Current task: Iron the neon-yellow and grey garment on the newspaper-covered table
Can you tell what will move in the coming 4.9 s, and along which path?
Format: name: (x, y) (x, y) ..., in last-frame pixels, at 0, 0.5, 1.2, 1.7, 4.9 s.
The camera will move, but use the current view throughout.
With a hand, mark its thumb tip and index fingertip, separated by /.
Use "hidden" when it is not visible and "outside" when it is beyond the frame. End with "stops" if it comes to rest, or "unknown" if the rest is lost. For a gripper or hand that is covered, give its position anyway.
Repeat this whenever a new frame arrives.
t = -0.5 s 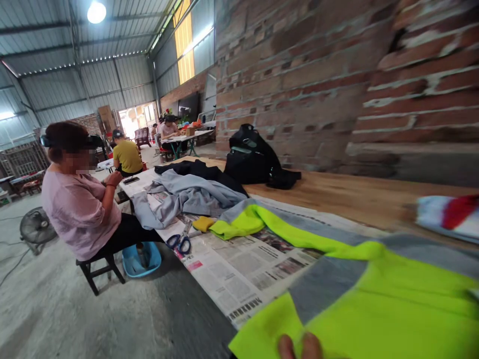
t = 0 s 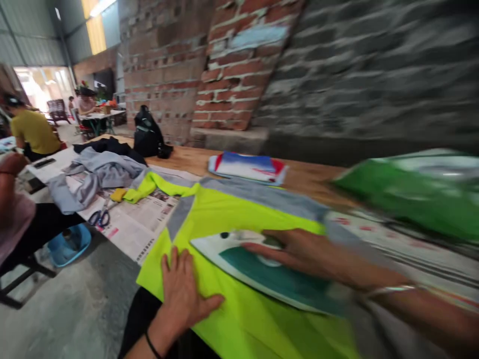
teal and white clothes iron: (266, 269) (261, 219) (254, 278) (258, 247) (283, 258)
left hand: (224, 300)/(192, 256) (220, 295)/(193, 259) (212, 289)/(185, 247) (210, 290)/(187, 247) outside/(236, 328)
right hand: (246, 244)/(255, 249) (245, 199)/(263, 202) (237, 251)/(262, 262) (245, 224)/(265, 229) (266, 229)/(289, 241)

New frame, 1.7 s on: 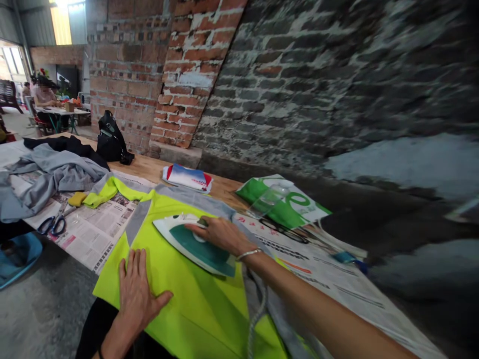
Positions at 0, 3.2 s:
teal and white clothes iron: (195, 243) (211, 250)
left hand: (161, 287)/(143, 250) (185, 347)/(180, 318)
right hand: (187, 225)/(200, 228) (200, 228)/(214, 237)

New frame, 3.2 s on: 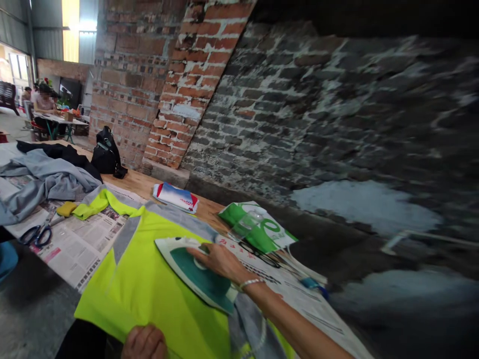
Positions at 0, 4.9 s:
teal and white clothes iron: (196, 271) (186, 250)
right hand: (188, 248)/(199, 257) (180, 231)/(190, 234)

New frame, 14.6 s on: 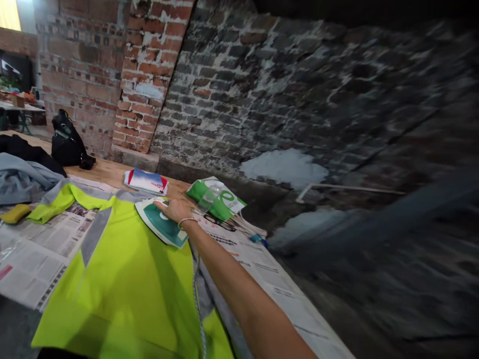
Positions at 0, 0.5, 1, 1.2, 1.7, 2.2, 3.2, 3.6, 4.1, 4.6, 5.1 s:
teal and white clothes iron: (162, 221) (151, 272) (153, 262) (157, 233) (158, 231) (152, 259) (156, 254) (154, 251) (162, 226) (156, 282) (156, 235)
right hand: (155, 203)/(168, 210) (142, 258)/(161, 257) (142, 247)/(157, 248) (148, 216)/(160, 222) (150, 215)/(164, 222) (142, 241)/(157, 244) (146, 236)/(158, 240) (145, 234)/(158, 238) (152, 204)/(163, 211) (145, 257)/(161, 262) (146, 217)/(158, 223)

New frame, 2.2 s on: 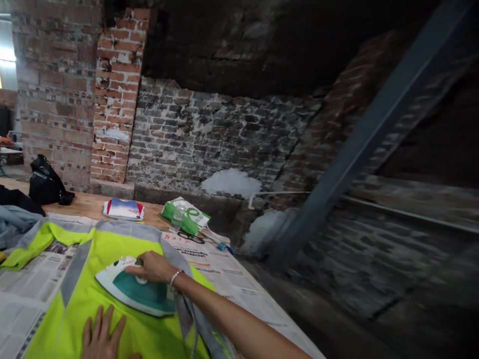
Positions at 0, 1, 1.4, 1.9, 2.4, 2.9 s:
teal and white clothes iron: (136, 287) (140, 283) (138, 280) (144, 253) (142, 311) (139, 263)
left hand: (128, 350)/(121, 319) (135, 358)/(129, 325) (132, 355)/(127, 322) outside/(130, 328) outside/(126, 328) outside/(125, 330)
right hand: (125, 269)/(140, 271) (129, 265)/(141, 268) (128, 263)/(141, 266) (132, 232)/(144, 238) (129, 286)/(146, 290) (128, 246)/(140, 250)

